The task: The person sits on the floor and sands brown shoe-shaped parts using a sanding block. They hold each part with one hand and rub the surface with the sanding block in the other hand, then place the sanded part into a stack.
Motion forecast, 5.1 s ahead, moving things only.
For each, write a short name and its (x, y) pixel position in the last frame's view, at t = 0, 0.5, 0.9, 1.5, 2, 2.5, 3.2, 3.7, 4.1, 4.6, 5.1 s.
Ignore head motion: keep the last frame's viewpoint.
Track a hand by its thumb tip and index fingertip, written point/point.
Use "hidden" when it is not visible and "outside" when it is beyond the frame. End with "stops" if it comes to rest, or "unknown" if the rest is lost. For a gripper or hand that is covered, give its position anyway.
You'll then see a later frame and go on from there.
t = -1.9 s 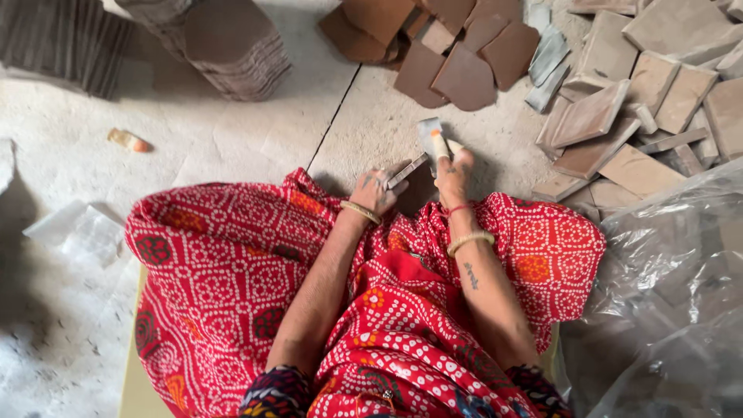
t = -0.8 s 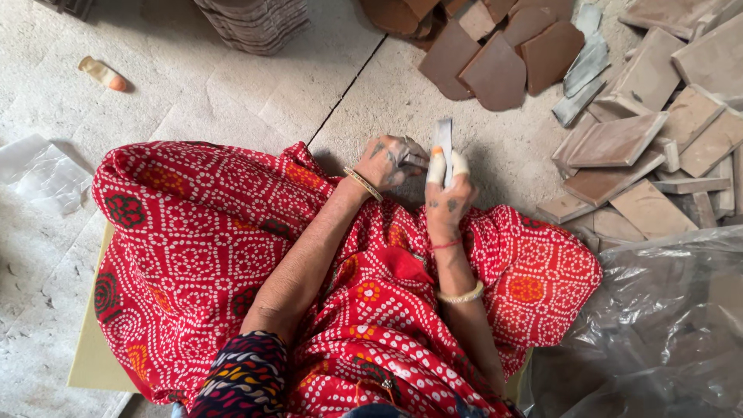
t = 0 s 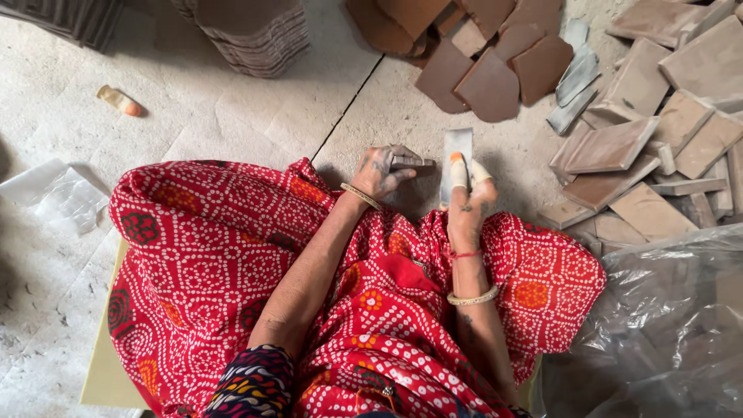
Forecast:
brown shoe-shaped part: (414, 168) (411, 184) (405, 183) (411, 178) (416, 179) (410, 182) (403, 185) (403, 185) (410, 181) stops
grey sanding block: (457, 159) (429, 148) (420, 147) (427, 141) (426, 140) (425, 141) (411, 140) (418, 140) (448, 143) (428, 151) (428, 148)
left hand: (414, 173)/(414, 159) (414, 188)/(415, 174) (405, 192)/(406, 171) (412, 189)/(417, 163) (405, 196)/(415, 155) (397, 195)/(411, 157) (404, 198)/(411, 169) (399, 200)/(412, 165) (395, 205)/(418, 161) (399, 204)/(425, 169) (396, 204)/(423, 169)
right hand: (453, 170)/(451, 160) (432, 157)/(432, 153) (425, 152)/(425, 147) (435, 150)/(438, 142) (435, 158)/(435, 146) (435, 150)/(436, 143) (426, 154)/(425, 141) (425, 155)/(427, 149) (454, 147)/(455, 142) (434, 153)/(443, 144) (433, 156)/(439, 150)

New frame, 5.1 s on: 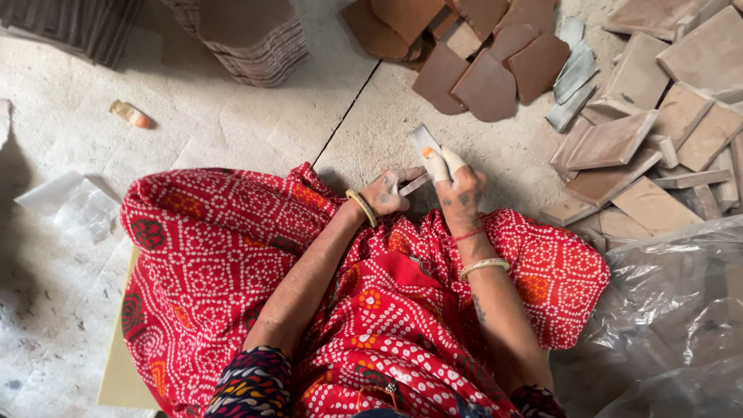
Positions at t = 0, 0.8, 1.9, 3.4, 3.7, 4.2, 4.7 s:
grey sanding block: (428, 149) (448, 133) (452, 140) (436, 139) (436, 134) (428, 142) (436, 147)
left hand: (399, 205)/(425, 170) (400, 207)/(430, 167) (396, 203)/(419, 164) (419, 204)/(430, 160) (413, 200)/(425, 160) (412, 198)/(422, 155) (406, 203)/(422, 160)
right hand: (433, 156)/(439, 151) (454, 146)/(457, 141) (453, 158)/(458, 149) (430, 155)/(436, 143) (427, 153)/(438, 137) (429, 155)/(442, 133) (433, 163)/(446, 145)

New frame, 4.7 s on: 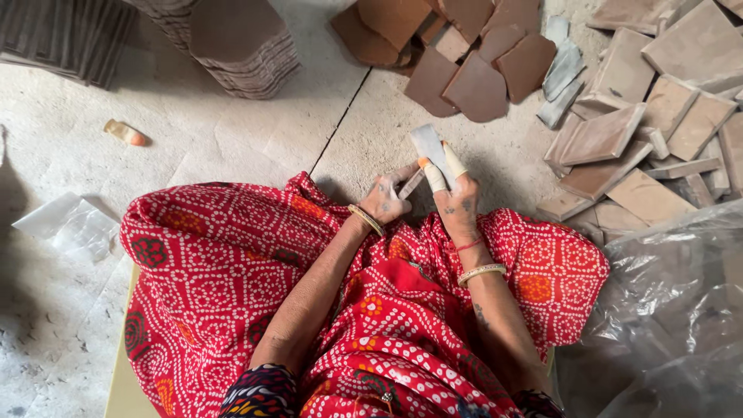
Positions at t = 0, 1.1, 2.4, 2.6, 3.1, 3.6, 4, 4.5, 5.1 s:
brown shoe-shaped part: (411, 186) (405, 186) (400, 189) (402, 185) (409, 184) (407, 182) (396, 186) (403, 185) (409, 183)
grey sanding block: (431, 151) (412, 156) (398, 144) (400, 134) (416, 127) (414, 126) (387, 143) (391, 157) (404, 135)
left hand: (404, 207)/(417, 164) (416, 185)/(416, 174) (413, 192)/(410, 176) (409, 191)/(410, 178) (405, 204)/(412, 164) (400, 198)/(412, 161) (406, 195)/(406, 170) (414, 191)/(416, 174) (411, 197)/(419, 164)
right hand: (428, 167)/(440, 149) (411, 165)/(415, 152) (406, 166)/(408, 148) (413, 144)/(411, 135) (417, 140)/(417, 131) (417, 144)/(415, 130) (407, 151)/(409, 134) (409, 166)/(411, 150) (422, 145)/(427, 135)

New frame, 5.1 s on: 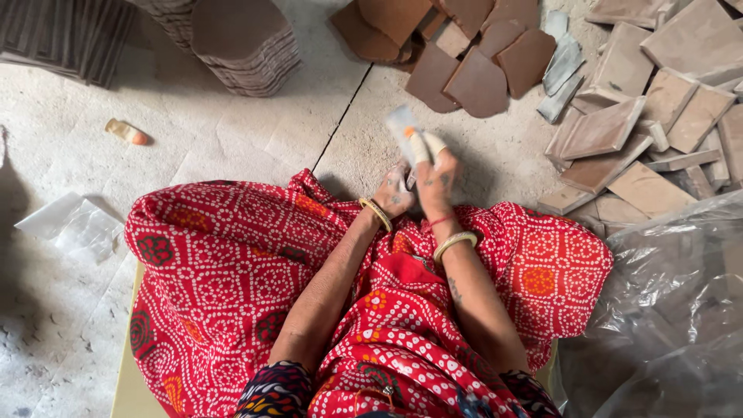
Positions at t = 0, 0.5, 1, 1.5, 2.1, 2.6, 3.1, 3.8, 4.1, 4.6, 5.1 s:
brown shoe-shaped part: (411, 179) (416, 174) (418, 168) (420, 184) (420, 182) (426, 176) (398, 191) (412, 188) (418, 190) (415, 184) (402, 194)
grey sanding block: (406, 131) (433, 121) (441, 150) (423, 140) (421, 133) (447, 140) (395, 157) (411, 148) (417, 149) (445, 140) (402, 157)
left hand: (414, 193)/(421, 160) (414, 203)/(418, 148) (412, 182)/(413, 160) (411, 199)/(409, 167) (414, 198)/(413, 170) (417, 192)/(413, 170) (413, 204)/(412, 169) (412, 201)/(421, 169) (415, 207)/(422, 172) (408, 202)/(427, 162) (408, 204)/(409, 184)
right hand: (424, 140)/(429, 130) (437, 145)/(436, 126) (447, 161)/(450, 152) (433, 156)/(437, 142) (430, 150)/(432, 131) (459, 153)/(458, 140) (410, 168)/(411, 157) (424, 157)/(431, 147) (426, 161)/(430, 151) (459, 150)/(455, 143) (416, 165)/(415, 165)

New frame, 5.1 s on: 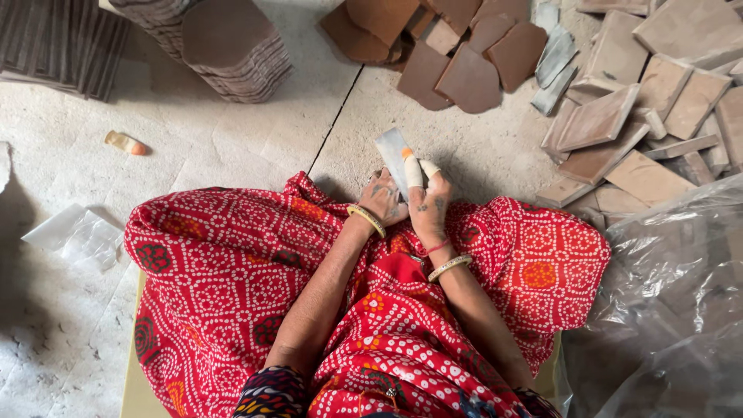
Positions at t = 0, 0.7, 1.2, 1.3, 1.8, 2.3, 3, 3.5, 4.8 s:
brown shoe-shaped part: (401, 194) (395, 187) (397, 194) (396, 194) (404, 179) (396, 192) (399, 186) (394, 200) (401, 188)
grey sanding block: (397, 157) (383, 147) (378, 155) (378, 157) (394, 144) (378, 159) (421, 145) (382, 161) (394, 147)
left hand: (407, 204)/(407, 183) (397, 196)/(401, 158) (404, 195)/(402, 175) (405, 198)/(403, 182) (397, 198)/(396, 161) (397, 205)/(392, 188) (395, 203)/(408, 181) (400, 208)/(389, 200) (398, 195)/(391, 181)
right hand: (412, 164)/(410, 164) (402, 159)/(399, 153) (401, 164)/(396, 155) (399, 163)/(398, 160) (415, 154)/(417, 146) (401, 163)/(403, 153) (429, 145)/(433, 137) (396, 171)/(402, 161) (405, 160)/(413, 159)

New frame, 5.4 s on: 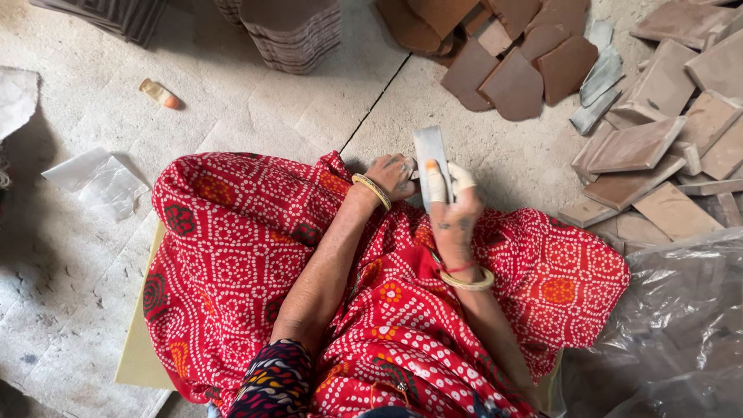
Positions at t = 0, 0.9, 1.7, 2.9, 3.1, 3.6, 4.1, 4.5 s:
brown shoe-shaped part: (414, 175) (417, 177) (416, 184) (410, 196) (419, 195) (428, 188) (421, 180) (421, 181)
grey sanding block: (432, 161) (426, 137) (429, 145) (420, 150) (427, 141) (440, 131) (443, 142) (447, 145)
left hand: (413, 182)/(407, 167) (417, 185)/(414, 173) (417, 198)/(416, 185) (414, 203)/(402, 192) (415, 200)/(414, 174) (413, 208)/(418, 175) (413, 195)/(414, 168) (423, 199)/(419, 161)
right hand: (443, 175)/(450, 166) (429, 151)/(437, 147) (427, 158)/(433, 152) (421, 169)/(429, 159) (433, 161)/(443, 153) (446, 158)/(456, 148) (452, 148)/(461, 141) (449, 163)/(448, 149)

